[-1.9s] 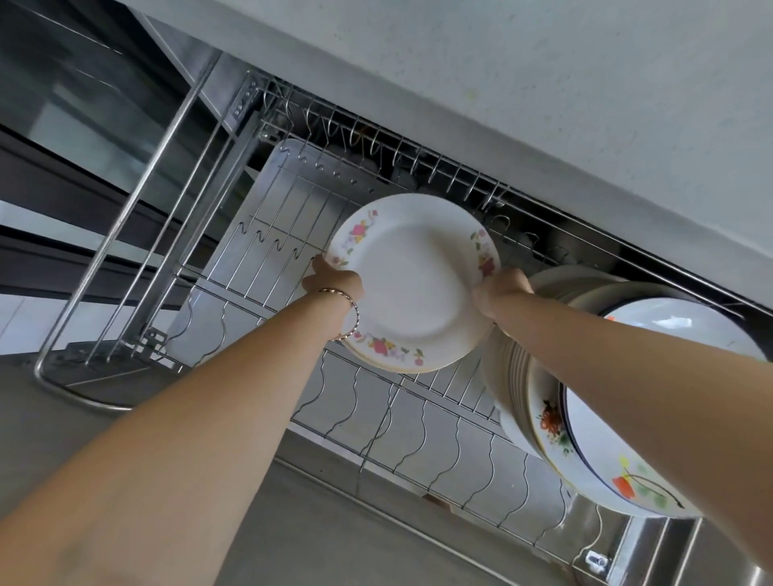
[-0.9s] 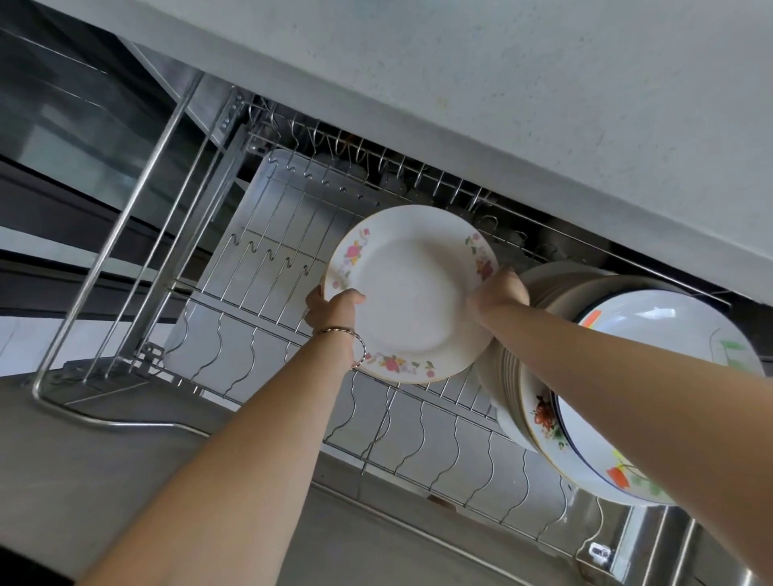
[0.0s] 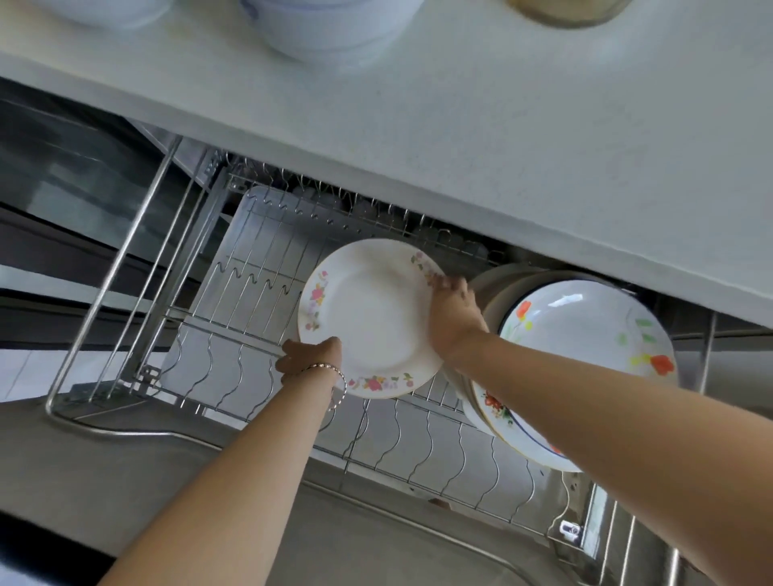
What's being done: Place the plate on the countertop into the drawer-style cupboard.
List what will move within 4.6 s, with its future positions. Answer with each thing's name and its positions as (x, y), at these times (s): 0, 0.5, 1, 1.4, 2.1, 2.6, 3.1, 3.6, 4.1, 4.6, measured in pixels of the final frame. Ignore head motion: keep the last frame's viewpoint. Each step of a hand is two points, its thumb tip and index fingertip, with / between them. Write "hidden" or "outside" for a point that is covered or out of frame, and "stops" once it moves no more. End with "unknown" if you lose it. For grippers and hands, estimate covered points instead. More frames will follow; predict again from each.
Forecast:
white plate with pink flowers: (374, 318) (407, 303) (407, 303) (407, 303) (407, 303) (407, 303) (407, 303) hidden hidden hidden
white plate with pink flowers: hidden outside outside outside outside outside (383, 415) (362, 322) (372, 323) (375, 319)
left hand: (334, 348)/(293, 349) (656, 336)/(619, 346) outside outside outside outside (264, 574)/(292, 499) (308, 382)/(298, 356) (325, 374)/(308, 365) (331, 371)/(313, 342)
right hand: (444, 310)/(445, 274) outside/(754, 331) outside outside outside outside (513, 484)/(535, 397) (429, 320)/(455, 304) (431, 327)/(459, 292) (446, 359)/(440, 337)

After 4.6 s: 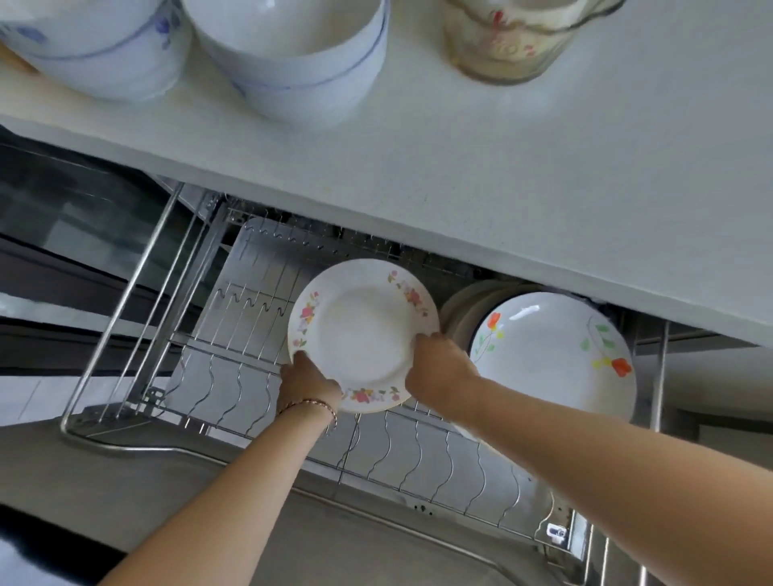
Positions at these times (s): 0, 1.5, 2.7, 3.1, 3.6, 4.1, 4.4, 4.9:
white plate with pink flowers: (364, 335) hidden (327, 321) (327, 321) (327, 321) (327, 321) hidden hidden
white plate with pink flowers: hidden outside outside (661, 507) (360, 410) (344, 351) (362, 334) (362, 334)
left hand: (321, 383)/(304, 357) outside outside outside/(452, 533) (269, 445)/(249, 413) (283, 341)/(281, 331) (308, 327)/(300, 307) (321, 318)/(302, 305)
right hand: (423, 367)/(419, 348) outside outside outside (464, 460)/(469, 418) (389, 407)/(411, 392) (403, 397)/(422, 377) (393, 394)/(425, 390)

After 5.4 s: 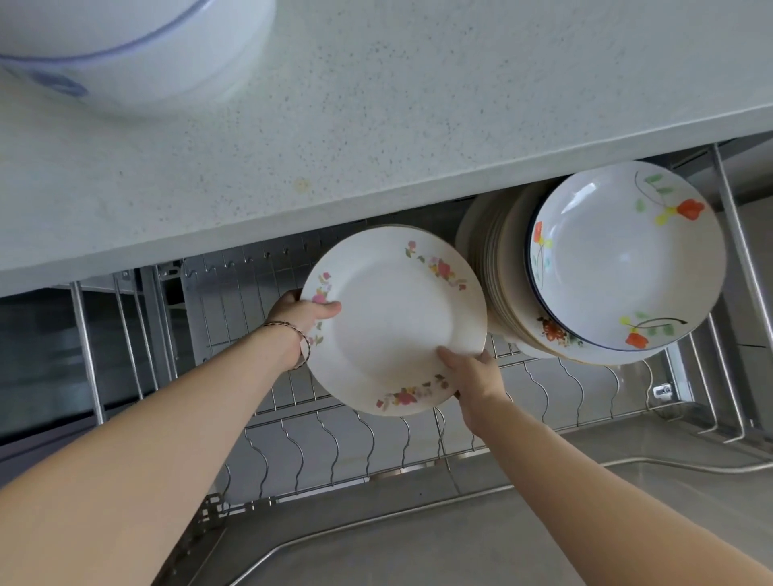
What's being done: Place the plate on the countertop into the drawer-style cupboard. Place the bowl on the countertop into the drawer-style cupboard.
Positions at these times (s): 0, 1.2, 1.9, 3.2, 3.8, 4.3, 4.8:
white plate with pink flowers: (393, 320) (380, 301) stops
plate stack topped by orange tulip plate: (627, 256) (627, 256) (627, 256) (627, 256) (627, 256) (627, 256) (633, 240)
stacked white bowls with thin blue line: (127, 39) (127, 39) outside (682, 430) (679, 425) (696, 399) (679, 399)
left hand: (341, 309)/(325, 300) (206, 288)/(217, 299) (37, 86)/outside (562, 425)/(577, 424) (534, 302)/(556, 290) (537, 281)/(557, 282) (511, 282)/(524, 290)
right hand: (434, 354)/(449, 351) (381, 349)/(368, 339) (300, 57)/outside (762, 404)/(710, 363) (747, 388)/(694, 353) (723, 357)/(669, 319) (684, 363)/(660, 327)

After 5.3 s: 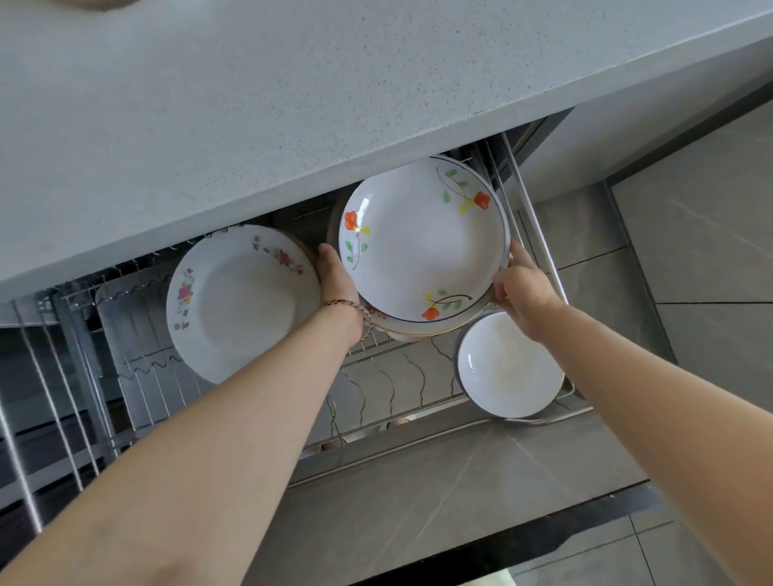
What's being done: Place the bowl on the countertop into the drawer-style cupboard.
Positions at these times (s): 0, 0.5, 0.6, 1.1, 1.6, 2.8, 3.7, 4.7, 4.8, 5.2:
white plate with pink flowers: (244, 304) (245, 308) (248, 309) (263, 305) (265, 304) (237, 323) stops
scalloped glass bowl with small white bowl inside: outside outside outside outside outside outside outside (113, 335) stops
left hand: (328, 243)/(363, 248) (196, 336)/(178, 319) (172, 332)/(145, 327) (201, 271)/(204, 293) (214, 266)/(208, 273) (5, 210)/outside outside (97, 385)/(87, 371) (112, 376)/(94, 366) (113, 374)/(99, 368)
right hand: (501, 297)/(489, 237) (337, 375)/(333, 389) (299, 343)/(318, 356) (302, 343)/(315, 335) (297, 357)/(307, 341) (69, 176)/(76, 172) outside (143, 359)/(147, 335) (144, 351)/(158, 326) (161, 356)/(164, 344)

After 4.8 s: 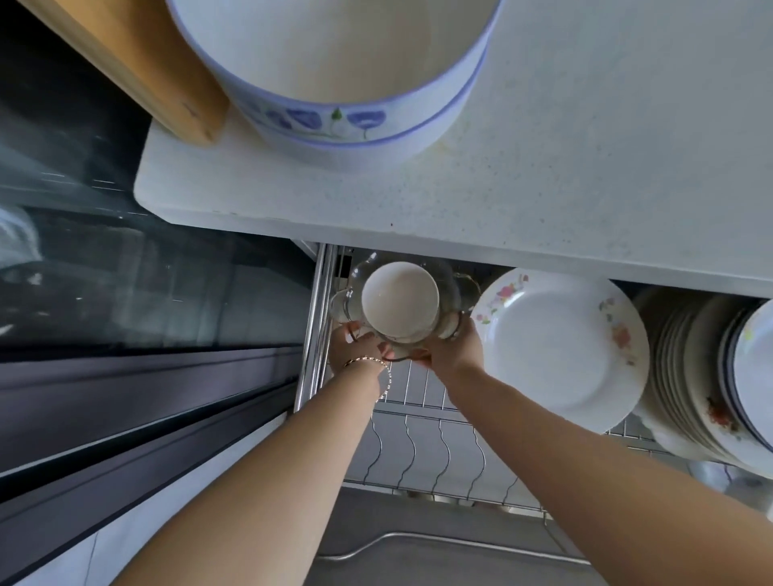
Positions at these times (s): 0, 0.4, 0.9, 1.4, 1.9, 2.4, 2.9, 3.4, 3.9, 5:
stacked large blue-rimmed bowls: (338, 54) (338, 54) (338, 54) (337, 11) (651, 454) outside outside outside outside outside
left hand: (374, 340)/(367, 323) (369, 337)/(358, 325) (368, 323)/(379, 307) (292, 92)/(278, 87) (559, 500)/(536, 374) outside outside/(772, 516) outside/(754, 480) (711, 475)/(720, 475) outside
right hand: (423, 334)/(435, 313) (425, 344)/(420, 331) (490, 359)/(467, 340) (396, 48)/(418, 66) outside/(740, 433) outside outside outside outside outside

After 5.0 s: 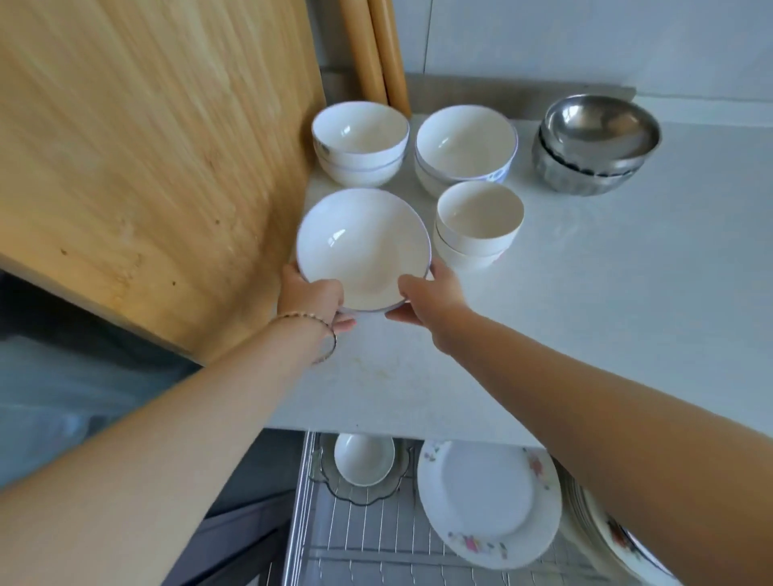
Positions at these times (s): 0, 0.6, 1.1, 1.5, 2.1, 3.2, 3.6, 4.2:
stacked white bowls with blue flowers: (364, 250) outside outside outside outside stops
left hand: (333, 296)/(323, 268) outside/(555, 570) outside outside (463, 436)/(444, 432) (481, 441)/(476, 436) (485, 443)/(473, 436) (487, 438)/(463, 424)
right hand: (403, 286)/(405, 259) outside outside outside (521, 506)/(539, 529) (522, 517)/(526, 524) (530, 505)/(541, 511) (529, 513)/(531, 519)

